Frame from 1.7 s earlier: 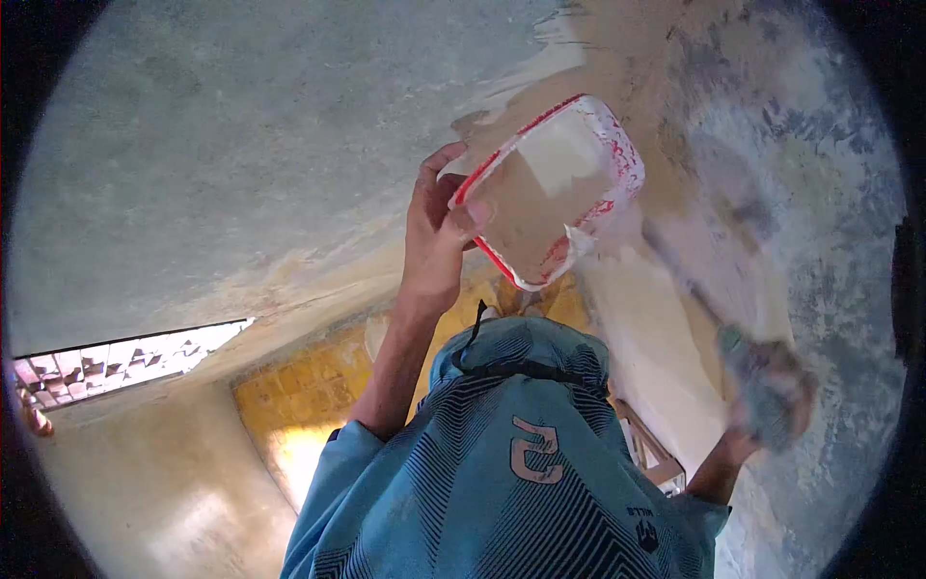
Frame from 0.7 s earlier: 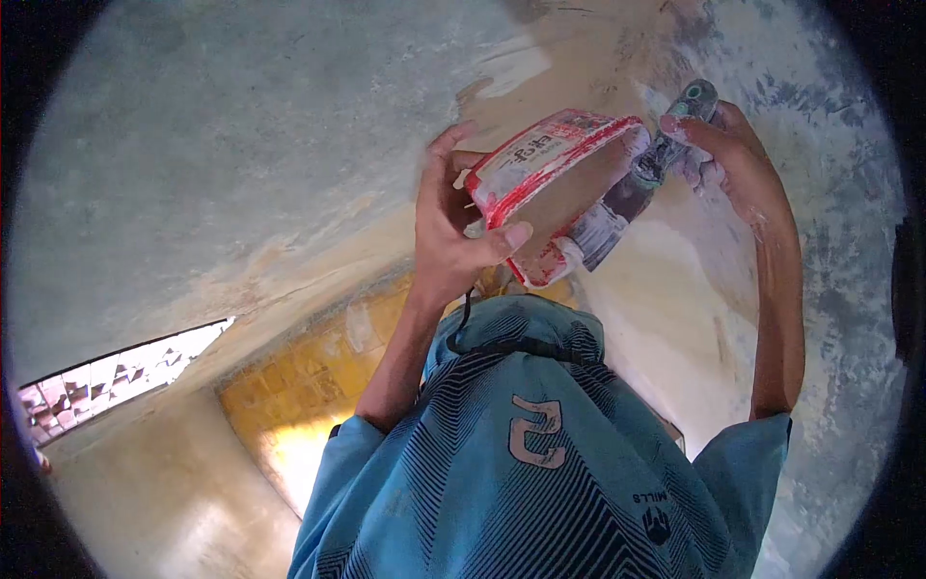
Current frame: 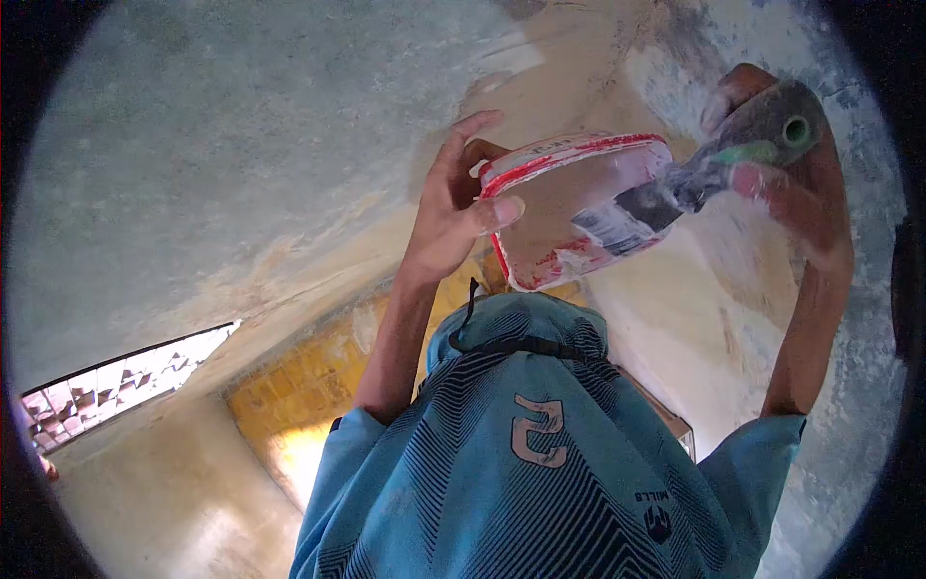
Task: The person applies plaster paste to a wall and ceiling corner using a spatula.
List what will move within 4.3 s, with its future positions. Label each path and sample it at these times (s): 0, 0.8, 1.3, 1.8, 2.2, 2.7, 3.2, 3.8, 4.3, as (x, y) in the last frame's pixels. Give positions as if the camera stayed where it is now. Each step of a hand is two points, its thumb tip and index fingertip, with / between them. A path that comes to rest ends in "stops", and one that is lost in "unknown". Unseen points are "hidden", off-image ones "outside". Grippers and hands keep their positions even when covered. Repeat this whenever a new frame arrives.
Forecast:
red plastic plaster tub: (572, 206) (564, 221) (578, 210) (570, 202) (534, 182) (489, 208) (462, 252) (390, 267) (369, 275)
putty knife with gray-green handle: (694, 179) (608, 211) (565, 164) (555, 155) (594, 152) (716, 134) (659, 103) (576, 71) (582, 70)
left hand: (524, 208)/(498, 117) (532, 197)/(513, 149) (522, 193)/(500, 167) (516, 196)/(493, 175) (484, 182)/(470, 168) (419, 224)/(439, 195) (401, 271)/(422, 242) (343, 284)/(358, 256) (297, 283)/(334, 262)
right hand: (748, 188)/(726, 91) (623, 221)/(586, 169) (575, 142)/(566, 140) (539, 99)/(554, 115) (617, 93)/(610, 111) (759, 190)/(747, 157) (646, 138)/(671, 124) (531, 89)/(564, 77) (541, 79)/(570, 72)

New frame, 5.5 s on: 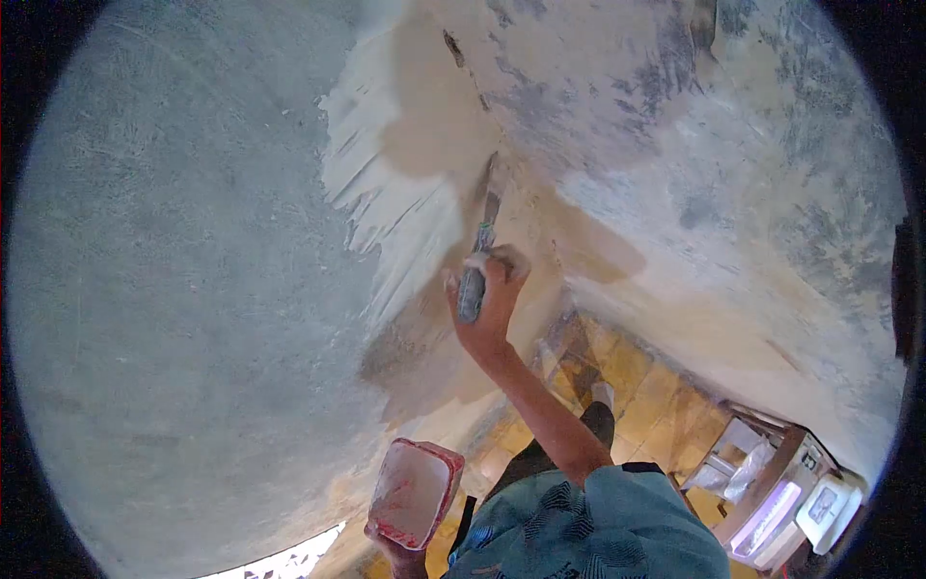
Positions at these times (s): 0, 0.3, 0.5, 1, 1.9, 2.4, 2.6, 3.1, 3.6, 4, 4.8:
red plastic plaster tub: (415, 492) (417, 493) (415, 493) (416, 494) hidden hidden (414, 499) (401, 510) (403, 512) (408, 510) (409, 508)
putty knife with gray-green handle: (483, 237) (485, 270) (490, 232) (495, 235) (490, 236) (469, 292) (472, 254) (433, 357) (413, 352) (499, 260) (503, 247)
right hand: (448, 280)/(471, 259) (445, 319)/(461, 300) (461, 271)/(479, 255) (461, 276)/(480, 257) (458, 276)/(478, 258) (435, 349)/(446, 334) (443, 305)/(460, 282) (409, 412)/(422, 403) (395, 414)/(402, 398) (464, 314)/(485, 292) (470, 297)/(488, 279)

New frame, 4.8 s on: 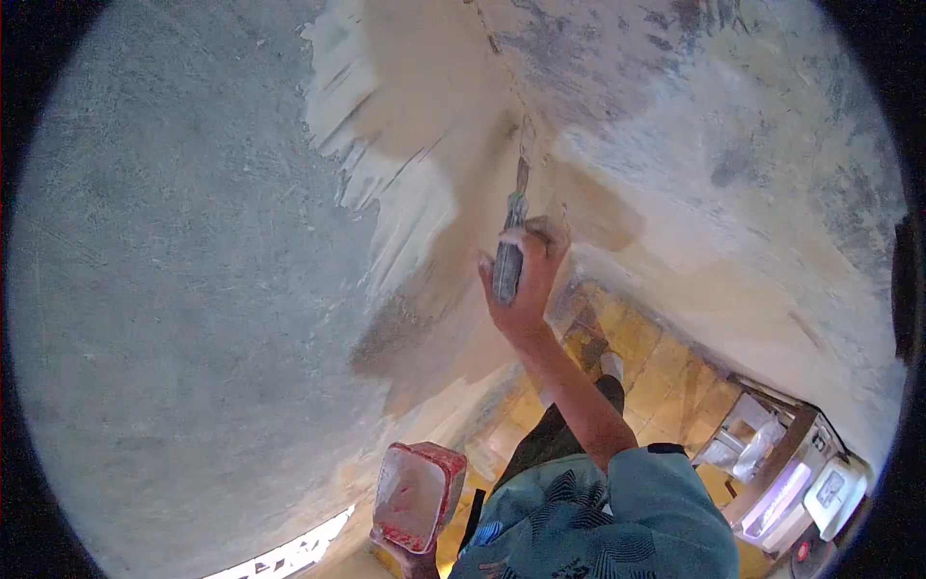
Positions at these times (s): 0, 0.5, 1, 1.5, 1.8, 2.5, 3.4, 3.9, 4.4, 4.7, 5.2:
red plastic plaster tub: (420, 495) (421, 496) (422, 497) (417, 501) (410, 501) (410, 495) (520, 382) (526, 373) (527, 386) (520, 408) (503, 439)
putty knife with gray-green handle: (517, 206) (518, 215) (491, 256) (453, 290) (473, 303) (457, 400) (645, 354) (667, 453) (744, 423) (721, 331) (553, 363)
left hand: (390, 522)/(385, 503) (394, 516)/(392, 505) (387, 527)/(391, 499) (373, 539)/(385, 505) (389, 538)/(378, 510) (366, 521)/(385, 493) (471, 451)/(478, 374) (477, 443)/(469, 375) (489, 459)/(464, 381) (505, 466)/(446, 397) (486, 469)/(432, 413)
right hand: (481, 262)/(501, 241) (483, 274)/(498, 249) (462, 315)/(480, 296) (425, 350)/(444, 330) (436, 368)/(450, 352) (438, 454)/(454, 433) (736, 367)/(709, 315) (729, 474)/(718, 478) (806, 470)/(805, 416) (766, 287)/(732, 169) (499, 310)/(523, 296)

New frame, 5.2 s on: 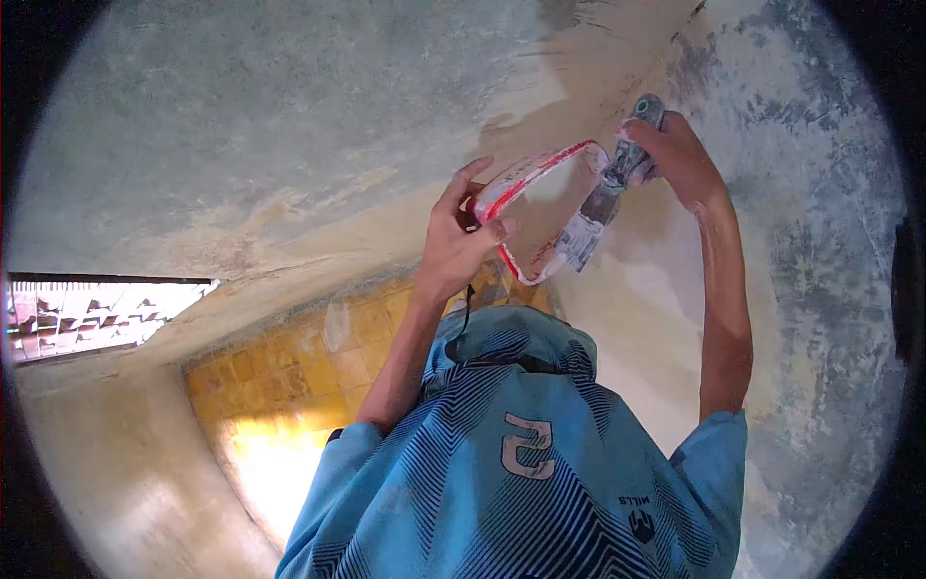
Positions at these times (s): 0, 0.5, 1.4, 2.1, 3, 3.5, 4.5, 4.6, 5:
red plastic plaster tub: (540, 210) (542, 222) (547, 202) (466, 211) (381, 248) (375, 246) (384, 244) stops
putty knife with gray-green handle: (611, 182) (603, 200) (593, 213) (645, 162) (592, 108) (595, 112) (588, 110) (574, 117) (581, 110)
left hand: (512, 224)/(490, 163) (509, 214)/(498, 183) (519, 207)/(499, 175) (416, 220)/(432, 204) (330, 258)/(349, 239) (322, 256)/(344, 239) (327, 253)/(350, 238) stops
right hand: (623, 126)/(623, 138) (618, 150)/(614, 161) (617, 172)/(610, 184) (640, 195)/(655, 186) (547, 107)/(572, 105) (549, 113)/(573, 112) (540, 118)/(565, 115) (529, 124)/(555, 120) (534, 118)/(558, 114)

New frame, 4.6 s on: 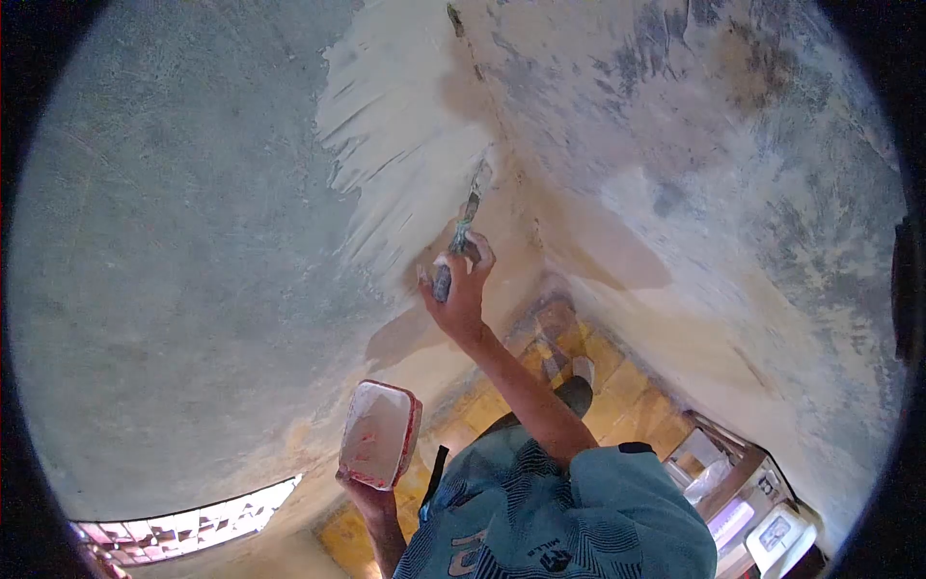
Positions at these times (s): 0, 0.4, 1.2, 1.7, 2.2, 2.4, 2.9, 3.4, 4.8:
red plastic plaster tub: (380, 434) (380, 435) (377, 443) (378, 454) (376, 463) (376, 464) (378, 468) (374, 458) (514, 315)
putty knife with gray-green handle: (462, 232) (464, 218) (441, 247) (471, 226) (415, 266) (396, 302) (438, 236) (424, 365) (557, 303)
left hand: (337, 465)/(353, 439) (336, 467)/(352, 441) (333, 475)/(347, 449) (337, 484)/(350, 459) (336, 495)/(347, 470) (336, 496)/(348, 470) (340, 500)/(351, 476) (340, 491)/(353, 463) (493, 383)/(480, 318)
right hand: (426, 271)/(443, 253) (428, 261)/(442, 245) (410, 293)/(421, 273) (432, 271)/(449, 250) (384, 322)/(395, 300) (370, 359)/(381, 333) (404, 286)/(419, 261) (414, 425)/(429, 396) (584, 292)/(583, 279)

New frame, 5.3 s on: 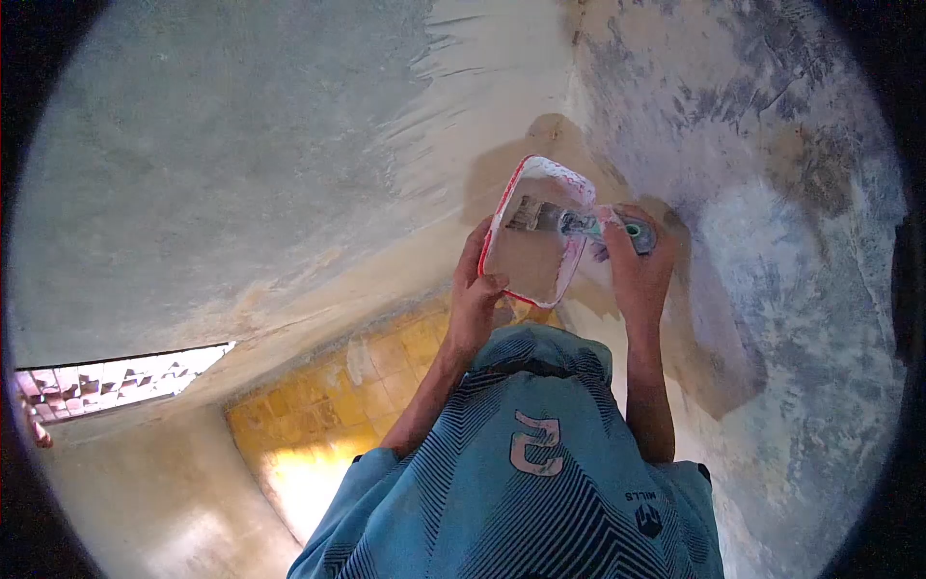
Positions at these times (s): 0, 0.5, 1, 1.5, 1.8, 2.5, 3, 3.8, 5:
red plastic plaster tub: (537, 232) (535, 225) (519, 217) (485, 192) (493, 183) (483, 189) (492, 195) (516, 172) (496, 199)
putty knife with gray-green handle: (577, 224) (572, 223) (564, 222) (582, 222) (591, 221) (586, 219) (612, 213) (660, 171) (747, 35)
left hand: (501, 278)/(498, 223) (511, 273)/(492, 216) (488, 253)/(478, 217) (426, 227)/(446, 191) (432, 215)/(449, 173) (417, 223)/(444, 182) (427, 229)/(454, 189) (451, 200)/(474, 169) (434, 226)/(459, 195)
right hand: (608, 221)/(605, 217) (605, 221)/(602, 215) (629, 231)/(616, 224) (649, 263)/(634, 233) (663, 268)/(651, 233) (660, 275)/(639, 238) (686, 273)/(668, 236) (734, 241)/(713, 199) (792, 92)/(807, 83)

